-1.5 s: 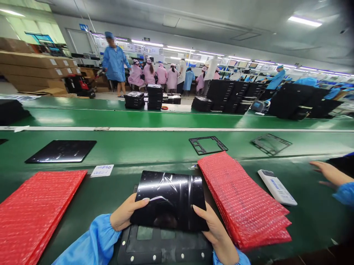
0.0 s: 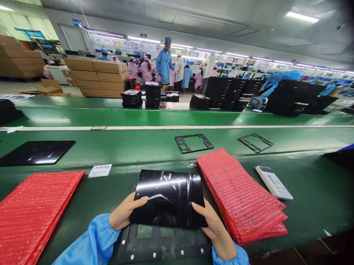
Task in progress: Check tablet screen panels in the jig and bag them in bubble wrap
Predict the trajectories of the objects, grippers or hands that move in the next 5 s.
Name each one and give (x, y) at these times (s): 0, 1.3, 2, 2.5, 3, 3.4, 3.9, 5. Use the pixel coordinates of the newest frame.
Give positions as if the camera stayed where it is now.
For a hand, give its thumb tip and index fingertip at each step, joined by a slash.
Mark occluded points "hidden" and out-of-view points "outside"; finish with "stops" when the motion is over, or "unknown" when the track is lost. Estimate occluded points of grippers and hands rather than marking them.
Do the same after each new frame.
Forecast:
black tablet screen panel: (168, 199) (168, 199) (168, 199) (168, 199) (168, 199) (171, 197) (177, 192) (211, 171)
black plastic tablet frame: (194, 143) (194, 143) (194, 143) (194, 143) (194, 143) (194, 143) (159, 145) (164, 219)
left hand: (149, 197)/(157, 190) (149, 198)/(156, 190) (149, 198)/(156, 190) (149, 198)/(156, 190) (149, 197)/(156, 190) (141, 170)/(154, 177) (150, 143)/(144, 140) (136, 205)/(143, 200)
right hand: (193, 203)/(187, 190) (194, 203)/(187, 190) (194, 203)/(187, 192) (193, 203)/(188, 189) (194, 203)/(188, 188) (196, 202)/(190, 189) (203, 201)/(205, 187) (227, 206)/(230, 195)

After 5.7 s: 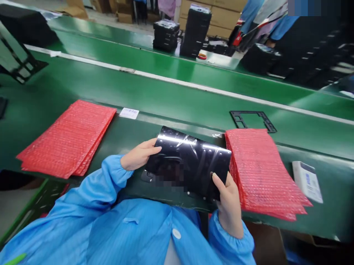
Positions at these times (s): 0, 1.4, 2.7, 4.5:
black tablet screen panel: (189, 163) (181, 164) (184, 165) (170, 158)
left hand: (164, 147)/(170, 138) (160, 157)/(159, 146) (160, 169)/(160, 146) (145, 156)/(150, 151)
right hand: (213, 173)/(216, 160) (202, 176)/(215, 167) (195, 172)/(204, 157) (209, 163)/(210, 153)

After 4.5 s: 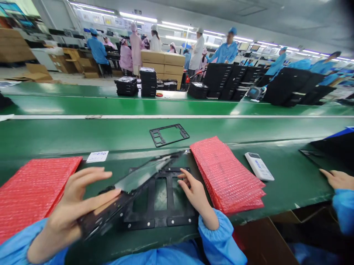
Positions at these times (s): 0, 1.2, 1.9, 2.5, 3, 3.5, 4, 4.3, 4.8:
black tablet screen panel: (133, 190) hidden (94, 137) stops
black plastic tablet frame: (169, 135) (169, 135) (151, 136) (157, 194) (159, 195) (170, 204) stops
red bubble wrap bag: (226, 173) (226, 173) (226, 173) (226, 173) (226, 173) (217, 171) (206, 171) (197, 170) (110, 183)
right hand: (181, 182)/(180, 171) (183, 180)/(181, 176) (183, 181)/(181, 177) (208, 188)/(206, 181) (228, 180)/(222, 175) (222, 170)/(232, 164) (212, 169)/(218, 166) (218, 176)/(211, 164) (201, 180)/(200, 170)

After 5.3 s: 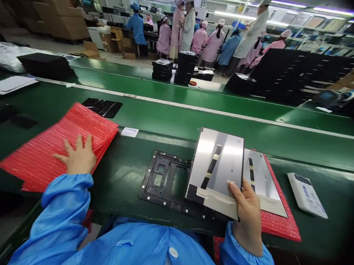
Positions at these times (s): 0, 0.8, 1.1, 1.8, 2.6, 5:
red bubble wrap bag: (64, 144) (76, 153) stops
black tablet screen panel with silver back: (217, 172) (184, 185) (179, 178) (180, 182) (180, 181) (175, 166)
left hand: (94, 144)/(89, 134) (157, 167)/(155, 169) (164, 161)/(165, 164) (160, 170)/(158, 165) (158, 172)/(156, 162) (148, 155)/(149, 146)

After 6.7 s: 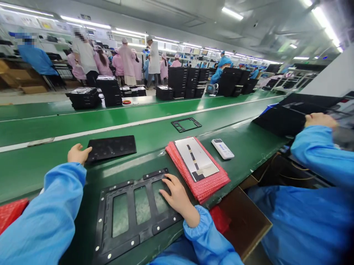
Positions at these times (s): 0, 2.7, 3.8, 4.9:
black tablet screen panel with silver back: (196, 158) (143, 179) (140, 189) (176, 152)
black plastic tablet frame: (186, 124) (186, 124) (145, 135) (129, 207)
right hand: (162, 191)/(162, 181) (167, 177)/(167, 168) (170, 176)/(164, 172) (194, 171)/(193, 166)

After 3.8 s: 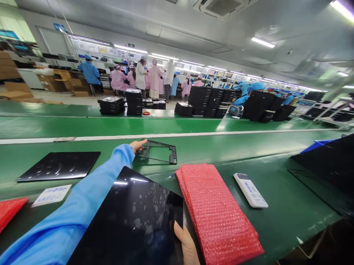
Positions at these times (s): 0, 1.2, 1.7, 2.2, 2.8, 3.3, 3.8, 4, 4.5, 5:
black tablet screen panel with silver back: (136, 225) (187, 180) (137, 239) (139, 244) (140, 244) (139, 246) (129, 247) (130, 248) (131, 248) (132, 251)
black plastic tablet frame: (156, 152) (116, 260) hidden hidden hidden hidden hidden hidden hidden hidden
left hand: (146, 141)/(145, 144) (83, 254)/(97, 234) (58, 239)/(101, 230) (92, 253)/(97, 229) (94, 254)/(95, 229) (93, 256)/(95, 234) (87, 258)/(97, 233) outside/(97, 232) outside/(97, 232) (91, 258)/(95, 227)
right hand: (176, 220)/(169, 209) (210, 223)/(209, 213) (172, 237)/(172, 219) (159, 238)/(169, 213) (159, 240)/(170, 215) (160, 238)/(172, 217) (156, 252)/(162, 220) (154, 263)/(163, 221) (126, 238)/(130, 219) (124, 232)/(129, 223)

